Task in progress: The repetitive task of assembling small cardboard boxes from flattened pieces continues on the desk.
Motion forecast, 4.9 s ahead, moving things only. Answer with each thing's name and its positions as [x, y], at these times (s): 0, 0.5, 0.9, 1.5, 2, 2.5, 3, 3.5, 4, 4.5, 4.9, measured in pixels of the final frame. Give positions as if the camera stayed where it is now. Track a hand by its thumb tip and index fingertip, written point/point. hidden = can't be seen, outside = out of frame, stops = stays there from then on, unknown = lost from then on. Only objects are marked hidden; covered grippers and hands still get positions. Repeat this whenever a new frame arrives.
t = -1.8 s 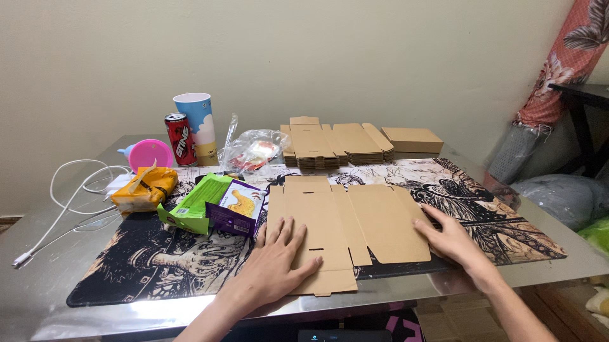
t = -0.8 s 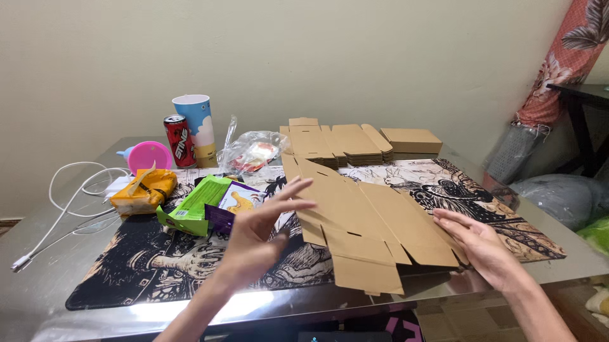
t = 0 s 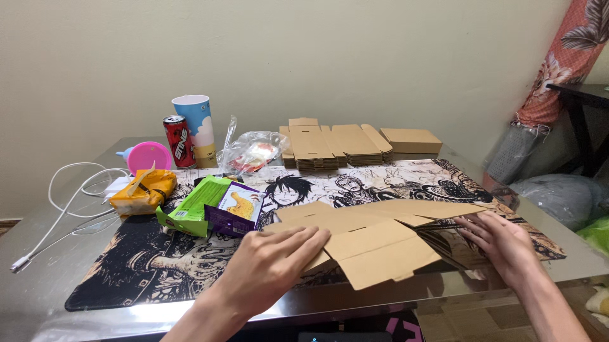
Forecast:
flat brown cardboard box blank: [381, 220] [366, 162] [333, 173] [345, 171] [343, 163] stops
left hand: [320, 252]/[325, 240] [243, 181]/[214, 219] [255, 195]/[249, 204] [314, 244]/[302, 226] [308, 241]/[301, 226] [305, 237]/[300, 222] [308, 239]/[302, 225] [309, 239]/[305, 228] [308, 240]/[301, 221] [309, 240]/[301, 221] [310, 240]/[304, 227]
right hand: [477, 220]/[470, 219] [461, 221]/[464, 224] [462, 324]/[392, 267] [423, 226]/[421, 213] [400, 232]/[406, 237] [402, 232]/[402, 236] [402, 236]/[403, 240] [400, 235]/[410, 243] stops

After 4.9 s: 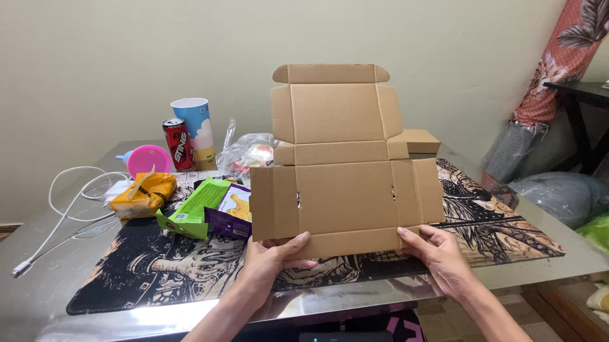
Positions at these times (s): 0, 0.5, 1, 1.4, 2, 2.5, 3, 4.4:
left hand: [309, 241]/[304, 228] [309, 241]/[302, 224] [318, 249]/[312, 233] [317, 249]/[315, 242] [316, 241]/[315, 243] [312, 246]/[302, 238] [313, 243]/[308, 237] [323, 253]/[318, 251]

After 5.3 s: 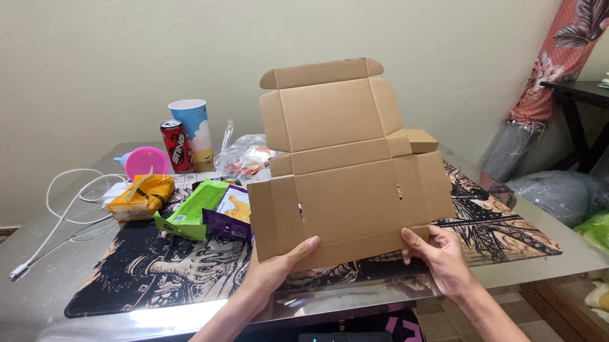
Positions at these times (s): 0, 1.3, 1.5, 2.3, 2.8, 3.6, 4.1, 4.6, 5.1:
flat brown cardboard box blank: [342, 163] [342, 161] [338, 166] [343, 167] [346, 157] [341, 165] [343, 166] [356, 161] [366, 161]
left hand: [317, 246]/[297, 229] [316, 246]/[298, 229] [320, 250]/[301, 232] [322, 252]/[300, 227] [316, 245]/[308, 245] [328, 255]/[320, 273] [327, 258]/[311, 254] [315, 246]/[294, 232] [319, 243]/[322, 250]
right hand: [404, 239]/[403, 238] [400, 233]/[406, 231] [401, 233]/[406, 230] [399, 235]/[407, 226] [387, 237]/[389, 233] [379, 245]/[388, 242] [375, 247]/[380, 248] [380, 243]/[383, 252] [379, 242]/[383, 254]

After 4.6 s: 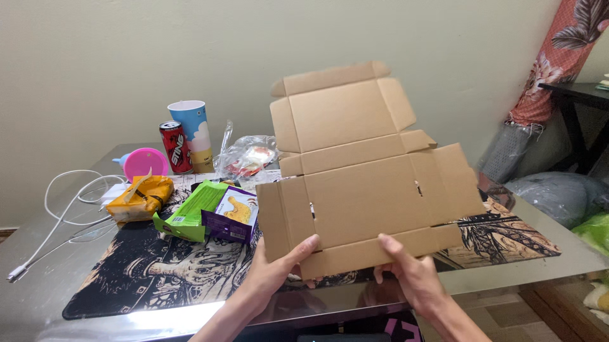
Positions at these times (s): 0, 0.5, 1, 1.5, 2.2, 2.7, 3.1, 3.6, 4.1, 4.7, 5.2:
flat brown cardboard box blank: [355, 162] [365, 163] [367, 162] [368, 162] [364, 164] [359, 163] [363, 159] [366, 162] [364, 164] [371, 158] [364, 165]
left hand: [314, 248]/[293, 234] [318, 244]/[321, 252] [326, 252]/[326, 257] [330, 252]/[326, 255] [329, 256]/[327, 255] [325, 253]/[327, 258] [322, 253]/[324, 263] [329, 258]/[330, 270] [330, 263]/[329, 275] [330, 264]/[328, 279] [323, 256]/[323, 267]
right hand: [379, 245]/[382, 254] [378, 243]/[382, 256] [370, 249]/[377, 262] [373, 249]/[379, 256] [372, 249]/[376, 250] [363, 247]/[368, 257] [356, 247]/[357, 256] [358, 253]/[358, 263] [357, 254]/[360, 260] [348, 260]/[360, 285] [349, 260]/[357, 279]

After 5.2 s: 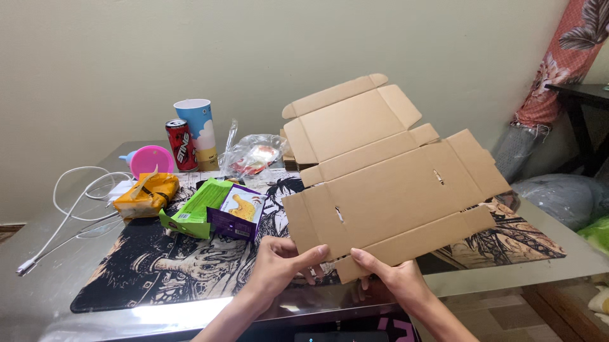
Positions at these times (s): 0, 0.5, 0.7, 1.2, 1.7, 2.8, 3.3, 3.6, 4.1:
flat brown cardboard box blank: [369, 163] [372, 157] [367, 158] [358, 150] [356, 151] [323, 173] [314, 167] [296, 179] [290, 181]
left hand: [327, 254]/[327, 264] [319, 246]/[318, 249] [317, 247]/[315, 251] [320, 249]/[317, 249] [316, 244]/[312, 249] [312, 239]/[304, 253] [309, 235]/[305, 244] [311, 238]/[283, 233] [315, 240]/[310, 242]
right hand: [353, 258]/[361, 277] [355, 256]/[358, 255] [356, 259]/[359, 249] [360, 251]/[360, 252] [359, 251]/[362, 257] [362, 251]/[356, 242] [361, 252]/[358, 251] [358, 255]/[354, 248] [367, 244]/[361, 235]

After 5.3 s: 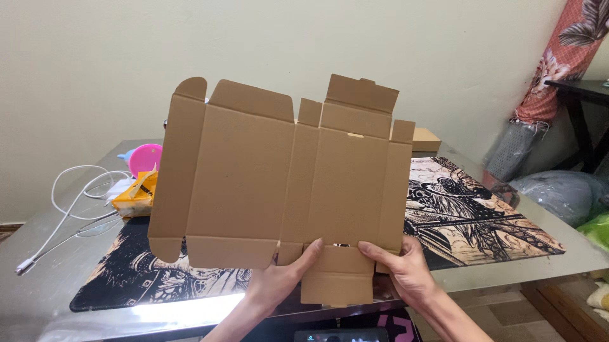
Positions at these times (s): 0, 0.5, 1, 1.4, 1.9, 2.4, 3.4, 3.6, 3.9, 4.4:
flat brown cardboard box blank: [295, 184] [297, 186] [302, 185] [307, 180] [307, 176] [308, 177] [337, 164] [343, 164] [338, 161] [332, 156]
left hand: [323, 251]/[310, 244] [326, 249]/[312, 242] [326, 251]/[311, 244] [320, 243]/[315, 235] [314, 238]/[310, 248] [307, 234]/[299, 231] [297, 227]/[289, 224] [301, 230]/[291, 222] [295, 225]/[287, 222] [299, 227]/[293, 218]
right hand: [363, 251]/[363, 238] [359, 252]/[360, 240] [356, 260]/[361, 235] [362, 252]/[364, 233] [363, 250]/[364, 232] [365, 249]/[366, 231] [404, 224]/[413, 207] [414, 217]/[422, 200] [400, 221]/[409, 217] [395, 229]/[400, 233]

